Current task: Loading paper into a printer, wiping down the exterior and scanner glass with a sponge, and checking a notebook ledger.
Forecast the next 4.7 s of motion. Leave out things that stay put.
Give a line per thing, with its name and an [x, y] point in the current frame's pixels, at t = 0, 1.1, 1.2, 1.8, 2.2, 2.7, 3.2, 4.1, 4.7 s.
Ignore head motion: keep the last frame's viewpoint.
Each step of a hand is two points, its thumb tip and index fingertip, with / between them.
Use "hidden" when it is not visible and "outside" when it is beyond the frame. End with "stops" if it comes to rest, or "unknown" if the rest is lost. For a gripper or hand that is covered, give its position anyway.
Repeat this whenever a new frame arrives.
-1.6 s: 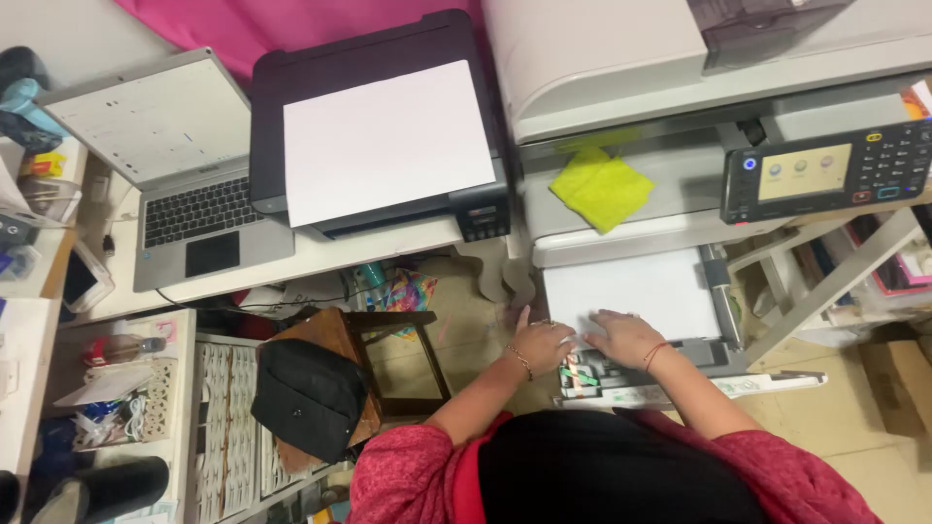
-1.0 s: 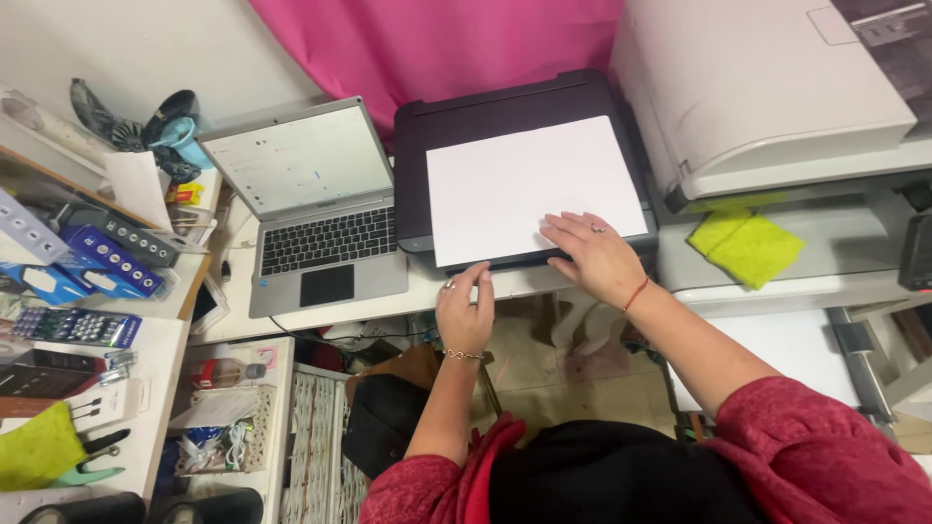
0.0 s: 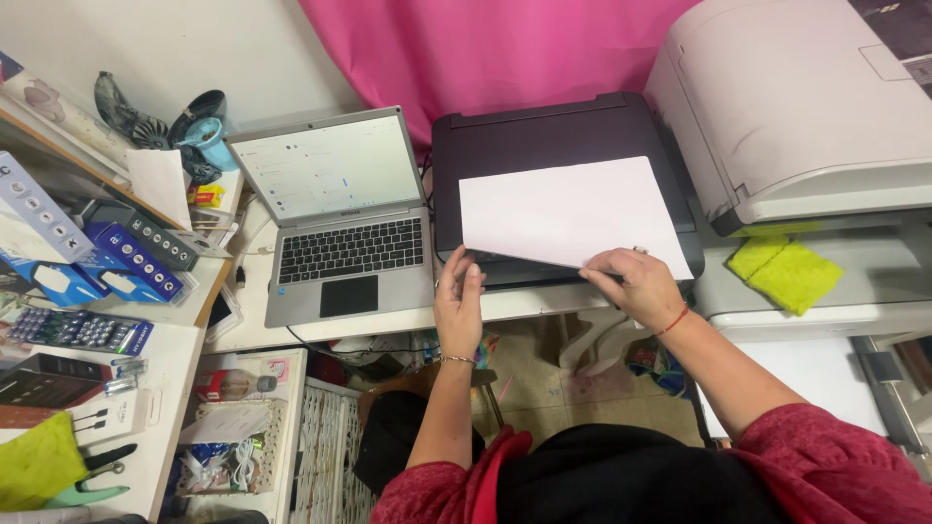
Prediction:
white paper sheet: [571, 217] [579, 219] [584, 220] [580, 280] [644, 330] [754, 389] [810, 427] [810, 393] [803, 387]
left hand: [474, 268]/[465, 249] [455, 256]/[510, 263] [455, 258]/[505, 263] [535, 286]/[568, 277] [605, 305]/[630, 305] [695, 338]/[708, 342] [690, 374]/[702, 386] [734, 404]/[700, 391] [722, 416]/[704, 412]
right hand: [587, 272]/[591, 271] [592, 289]/[585, 279] [596, 284]/[590, 273] [654, 326]/[637, 320] [778, 379]/[760, 376] outside [914, 495]/[895, 480] [834, 458]/[802, 437] [828, 449]/[795, 427]

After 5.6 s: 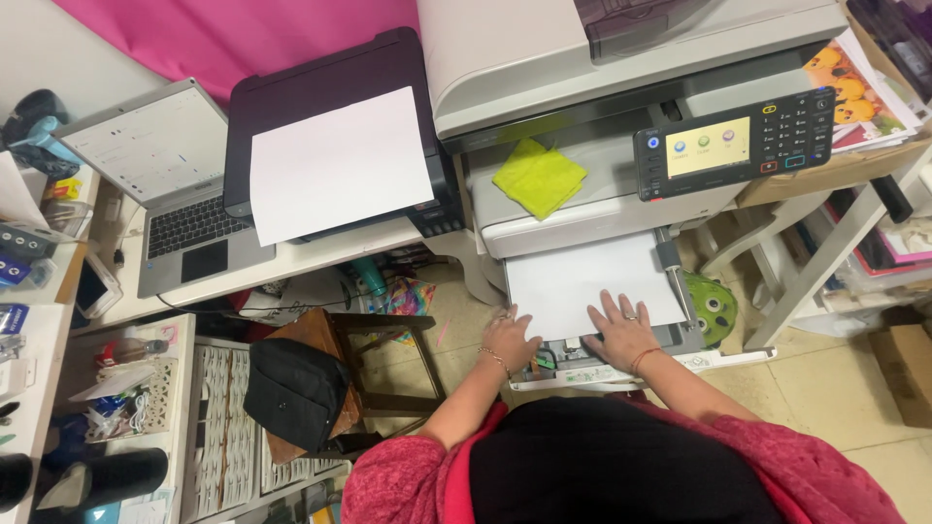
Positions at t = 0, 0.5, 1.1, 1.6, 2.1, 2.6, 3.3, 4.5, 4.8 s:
white paper sheet: [339, 164] [339, 164] [339, 164] [339, 164] [347, 168] [375, 238] [481, 313] [586, 300] [583, 291]
left hand: [542, 339]/[531, 318] [556, 356]/[544, 331] [559, 362]/[543, 339] [448, 301]/[450, 288] [305, 281]/[314, 276] [294, 278]/[297, 277] [396, 329]/[395, 325] [506, 328]/[512, 317] [518, 324]/[515, 309]
right hand: [586, 340]/[588, 309] [603, 332]/[615, 313] [581, 323]/[596, 322] [467, 310]/[466, 307] [340, 247]/[348, 220] [382, 279]/[390, 262] [552, 299]/[553, 283] [610, 317]/[619, 298] [593, 299]/[614, 274]

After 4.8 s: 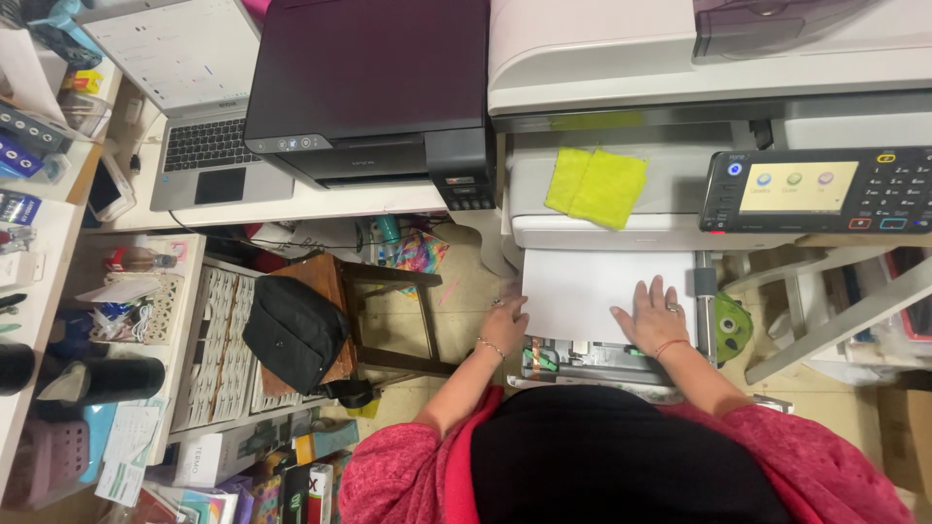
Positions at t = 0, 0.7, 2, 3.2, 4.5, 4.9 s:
yellow-green cleaning cloth: [596, 186] [596, 186] [596, 186] [596, 186] [712, 158] [544, 171]
gray copier paper drawer: [619, 329] [619, 329] [622, 308] [589, 255] hidden hidden
left hand: [529, 316]/[528, 298] [564, 325]/[556, 314] [591, 323]/[593, 311] [575, 295]/[593, 272] [508, 183]/[527, 182] [522, 179]/[539, 179]
right hand: [613, 308]/[641, 285] [630, 326]/[636, 313] [634, 367]/[637, 356] [608, 270]/[627, 261] [643, 158]/[658, 152] [505, 204]/[512, 192]

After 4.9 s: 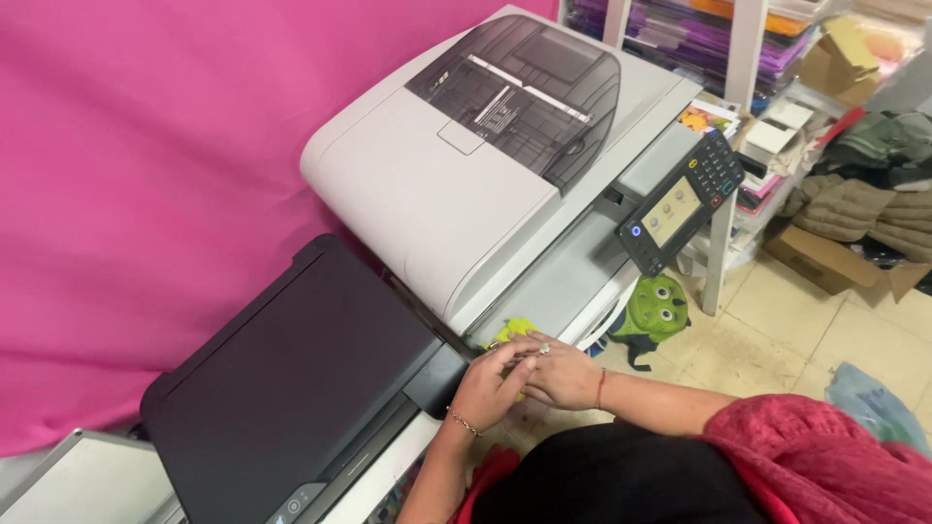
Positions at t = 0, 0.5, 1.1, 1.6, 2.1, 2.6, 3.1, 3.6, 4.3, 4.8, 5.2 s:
yellow-green cleaning cloth: [514, 335] [659, 309] [642, 191] [620, 193] [658, 153] [703, 171] [661, 281] [622, 292] [408, 180] [443, 227] [538, 247]
left hand: [530, 364]/[539, 351] [576, 332]/[582, 319] [616, 244]/[607, 226] [649, 203]/[643, 193] [649, 196]/[646, 195] [628, 209]/[630, 205] [610, 234]/[605, 234] [552, 278]/[560, 264] [421, 198]/[400, 177] [417, 207]/[371, 177] [521, 215]/[472, 188]
right hand: [517, 387]/[509, 372] [702, 316]/[665, 301] [679, 162]/[650, 176] [660, 175]/[652, 177] [702, 127]/[679, 140] [735, 151]/[714, 137] [686, 258]/[667, 244] [655, 273]/[626, 253] [425, 222]/[409, 201] [464, 262]/[441, 246] [562, 261]/[543, 250]

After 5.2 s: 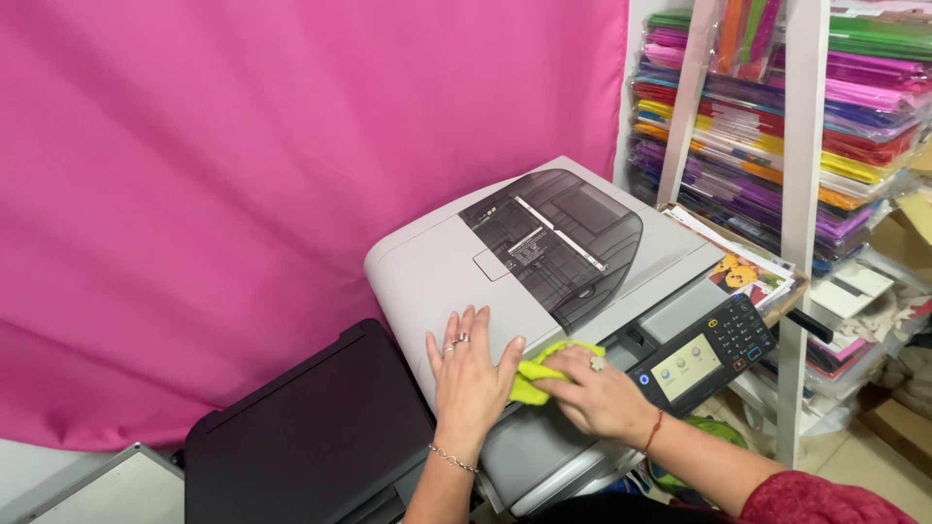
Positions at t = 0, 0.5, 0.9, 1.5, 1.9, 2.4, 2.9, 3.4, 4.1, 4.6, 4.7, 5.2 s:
yellow-green cleaning cloth: [546, 371] [634, 299] [594, 332] [640, 279] [640, 264] [639, 236] [572, 275] [590, 251] [603, 271] [553, 251] [546, 248] [580, 229]
dark translucent document feeder flap: [555, 242] [555, 242] [555, 242] [555, 242] [554, 226] [509, 184] [510, 186] [507, 189] [509, 188] [503, 187] stops
left hand: [520, 344]/[483, 312] [537, 347]/[502, 314] [542, 350]/[501, 314] [610, 315]/[614, 301] [608, 294]/[629, 267] [577, 265]/[586, 227] [579, 272]/[588, 238] [577, 282]/[582, 240] [582, 279]/[582, 238] [574, 275]/[575, 239] [573, 275]/[575, 239] [564, 279]/[573, 243]
right hand: [556, 392]/[538, 378] [631, 326]/[617, 303] [602, 354]/[588, 337] [639, 297]/[621, 284] [636, 282]/[623, 268] [640, 259]/[625, 242] [568, 308]/[558, 310] [604, 267]/[586, 254] [609, 287]/[597, 280] [555, 288]/[541, 263] [547, 282]/[533, 260] [603, 238]/[571, 230]

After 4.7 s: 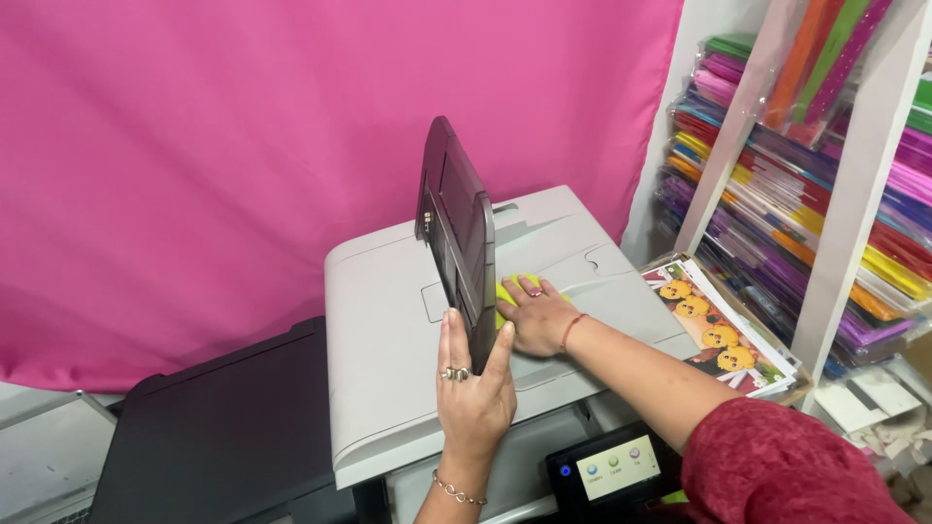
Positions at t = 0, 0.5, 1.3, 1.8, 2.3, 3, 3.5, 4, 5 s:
yellow-green cleaning cloth: [517, 294] [554, 287] [495, 265] [500, 255] [572, 217] [565, 198] [648, 297] [636, 365] [457, 452]
dark translucent document feeder flap: [459, 237] [456, 235] [451, 239] [452, 240] [499, 251] [523, 278] [520, 290] stops
left hand: [507, 357]/[510, 323] [501, 355]/[511, 324] [522, 354]/[525, 339] [522, 350]/[526, 337] [554, 357]/[558, 343] [573, 372]/[580, 363] [574, 385]/[579, 371] [558, 384]/[567, 366] [339, 486]/[349, 446]
right hand: [507, 334]/[502, 302] [576, 304]/[545, 284] [485, 294]/[485, 292] [500, 273]/[481, 265] [587, 229]/[574, 226] [573, 214]/[557, 202] [667, 319]/[646, 299] [651, 396]/[613, 385] [467, 479]/[451, 472]

